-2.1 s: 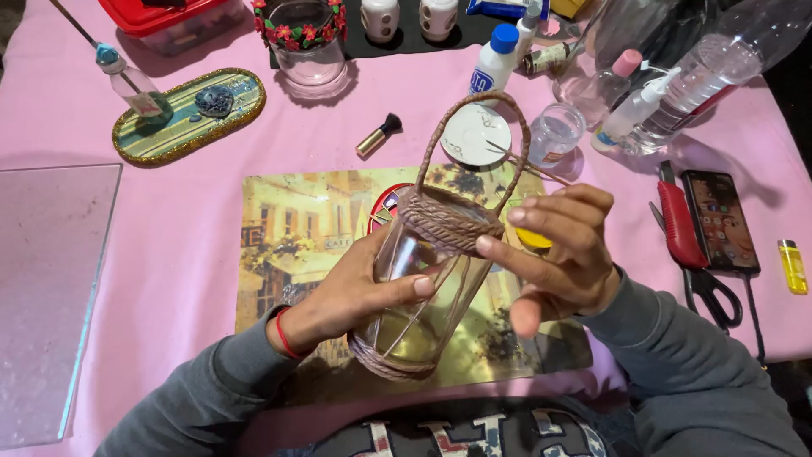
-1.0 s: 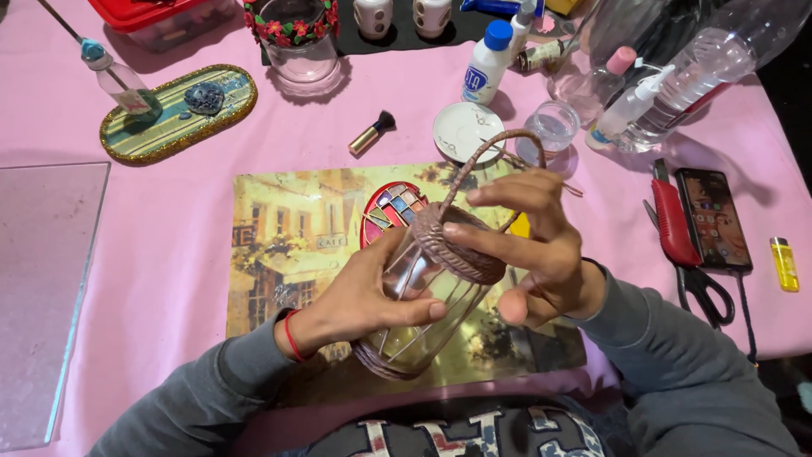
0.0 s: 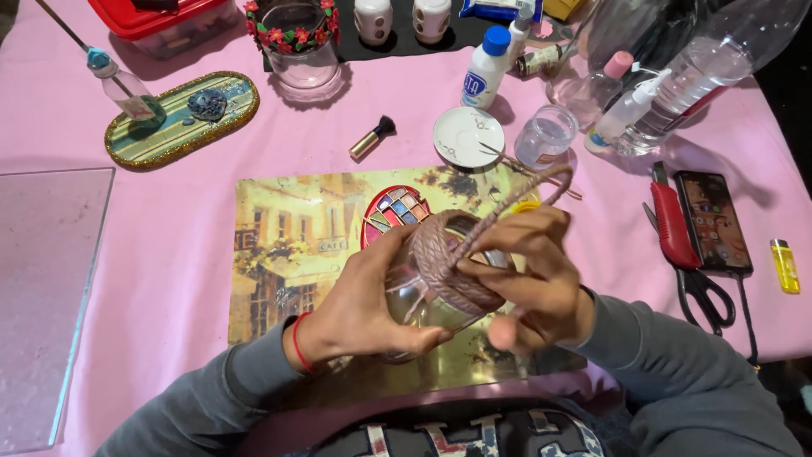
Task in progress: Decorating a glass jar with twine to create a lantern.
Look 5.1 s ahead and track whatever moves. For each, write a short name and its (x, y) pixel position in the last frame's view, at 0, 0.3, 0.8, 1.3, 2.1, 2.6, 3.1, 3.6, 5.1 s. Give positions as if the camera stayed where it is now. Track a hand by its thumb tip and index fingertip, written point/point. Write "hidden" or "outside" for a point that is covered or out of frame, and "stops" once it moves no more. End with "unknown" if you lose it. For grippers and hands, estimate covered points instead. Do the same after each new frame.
glass jar lantern with twine trim and handle: (434, 279) (433, 273) (422, 269) (391, 255) (399, 249) (405, 256) (409, 259) (417, 262) (421, 267)
left hand: (447, 334)/(436, 222) (446, 325)/(431, 214) (426, 310)/(421, 213) (390, 284)/(404, 210) (394, 275)/(395, 200) (398, 285)/(401, 198) (397, 284)/(406, 205) (410, 315)/(410, 209) (422, 326)/(421, 211)
right hand: (501, 347)/(463, 264) (506, 352)/(466, 264) (550, 371)/(493, 283) (490, 270)/(476, 238) (431, 271)/(438, 268) (441, 267)/(443, 267) (439, 268)/(438, 264) (529, 303)/(511, 231) (506, 330)/(478, 278)

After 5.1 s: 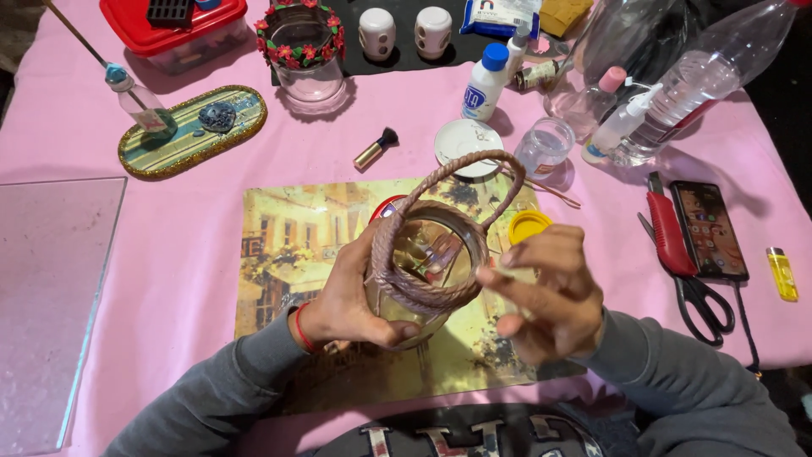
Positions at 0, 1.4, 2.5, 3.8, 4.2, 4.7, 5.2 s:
glass jar lantern with twine trim and handle: (422, 273) (421, 272) (419, 292) (421, 286) (424, 286) (424, 294) (427, 294)
left hand: (424, 331)/(422, 219) (419, 314)/(424, 220) (408, 321)/(446, 256) (418, 288)/(435, 252) (441, 297)/(435, 242) (449, 288)/(435, 263) (449, 277)/(439, 261)
right hand: (506, 334)/(478, 284) (446, 346)/(422, 273) (507, 349)/(482, 293) (413, 320)/(412, 231) (438, 319)/(431, 242) (450, 327)/(434, 249) (486, 350)/(463, 252)

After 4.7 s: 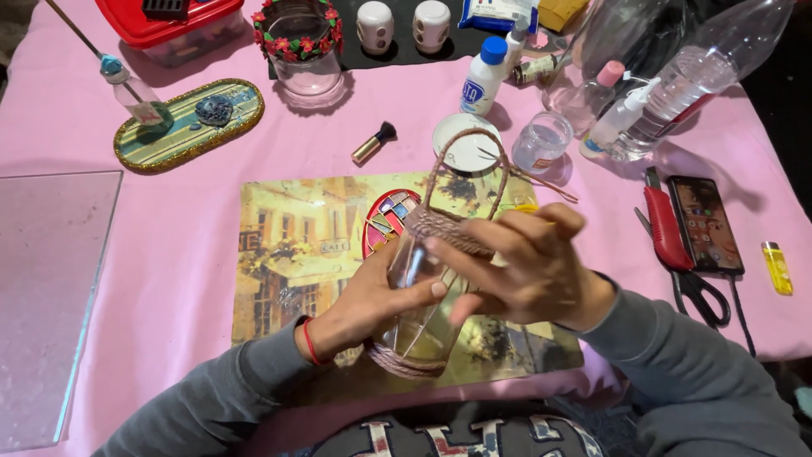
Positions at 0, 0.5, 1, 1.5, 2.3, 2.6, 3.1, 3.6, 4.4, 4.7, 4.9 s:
glass jar lantern with twine trim and handle: (424, 289) (427, 290) (387, 239) (389, 246) (399, 255) (402, 255) (408, 273) stops
left hand: (449, 284)/(435, 259) (449, 272)/(438, 257) (403, 222)/(396, 204) (406, 231)/(398, 210) (416, 240)/(404, 220) (418, 240)/(405, 221) (443, 267)/(413, 239) (429, 270)/(412, 242) (429, 259)/(419, 247) (420, 256)/(437, 250) (421, 254)/(437, 251)
right hand: (450, 322)/(434, 244) (486, 346)/(463, 247) (447, 264)/(446, 242) (438, 280)/(434, 274) (435, 269)/(440, 271) (435, 267)/(434, 263) (452, 299)/(442, 232) (428, 317)/(410, 218) (462, 330)/(435, 221) (492, 330)/(448, 225) (484, 332)/(440, 229)

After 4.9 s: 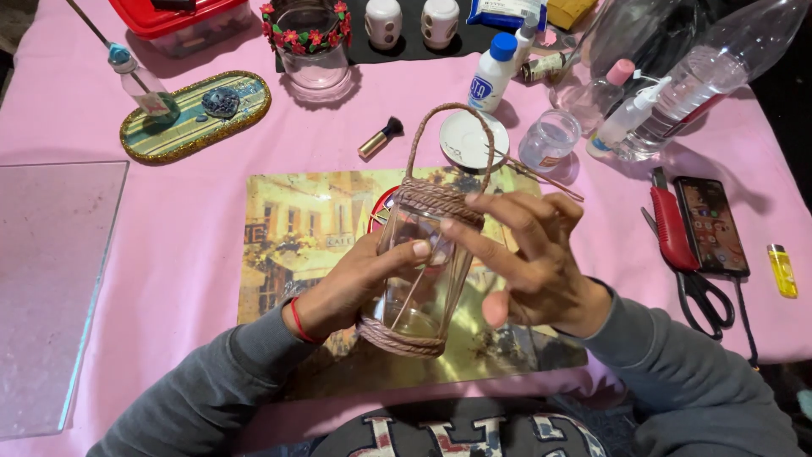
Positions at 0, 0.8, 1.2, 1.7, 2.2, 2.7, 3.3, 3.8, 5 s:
glass jar lantern with twine trim and handle: (420, 267) (417, 260) (415, 256) (416, 259) (411, 251) (410, 262) (413, 260) (412, 258) (418, 265)
left hand: (429, 248)/(443, 246) (408, 216)/(425, 242) (407, 210)/(430, 242) (408, 213)/(438, 242) (401, 195)/(430, 231) (397, 207)/(436, 240) (409, 224)/(457, 245) (405, 212)/(436, 235) (411, 249)/(440, 230)
right hand: (493, 326)/(448, 223) (445, 395)/(397, 300) (445, 374)/(399, 279) (445, 348)/(412, 266) (513, 288)/(470, 211) (465, 329)/(424, 250) (479, 398)/(426, 316) (484, 414)/(429, 345) (429, 263)/(436, 270)

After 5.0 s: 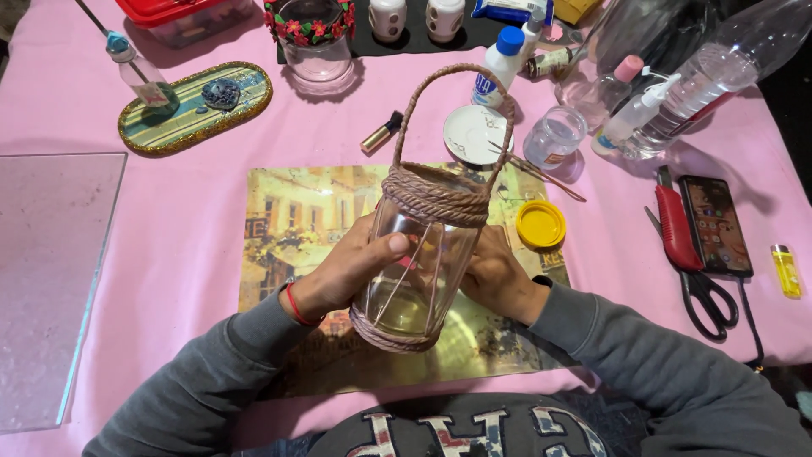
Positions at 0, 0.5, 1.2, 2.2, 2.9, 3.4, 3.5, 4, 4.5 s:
glass jar lantern with twine trim and handle: (417, 258) (414, 257) (424, 289) (425, 291) stops
left hand: (410, 241)/(440, 222) (404, 238)/(432, 223) (426, 284)/(450, 270) (423, 279)/(450, 266) (435, 285)/(456, 244) (436, 289)/(454, 249) (436, 290)/(458, 255) (440, 292)/(457, 256) (434, 287)/(445, 268)
right hand: (429, 257)/(435, 264) (436, 260)/(447, 271) (552, 238)/(550, 162) (548, 256)/(545, 172) (488, 266)/(463, 174) (503, 312)/(451, 213) (505, 273)/(469, 183) (489, 309)/(445, 217) (567, 245)/(535, 152)

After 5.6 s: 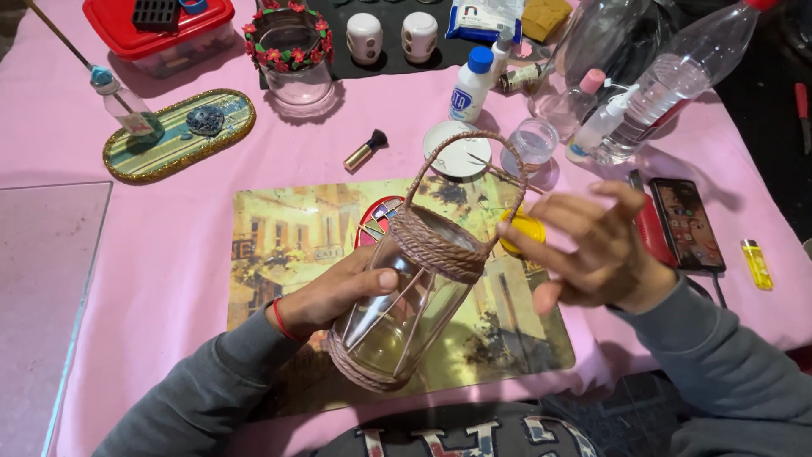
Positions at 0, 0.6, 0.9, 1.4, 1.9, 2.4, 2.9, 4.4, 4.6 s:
left hand: (396, 282)/(429, 266) (388, 278)/(426, 269) (388, 276)/(429, 268) (387, 269)/(429, 261) (385, 277)/(429, 270) (393, 295)/(433, 268) (401, 288)/(435, 274) (386, 293)/(423, 275) (380, 292)/(425, 275)
right hand: (534, 305)/(505, 222) (538, 280)/(523, 211) (525, 287)/(507, 224) (519, 294)/(504, 232) (535, 251)/(525, 179) (563, 205)/(527, 150) (637, 191)/(531, 155) (635, 160)/(534, 191) (582, 214)/(495, 243)

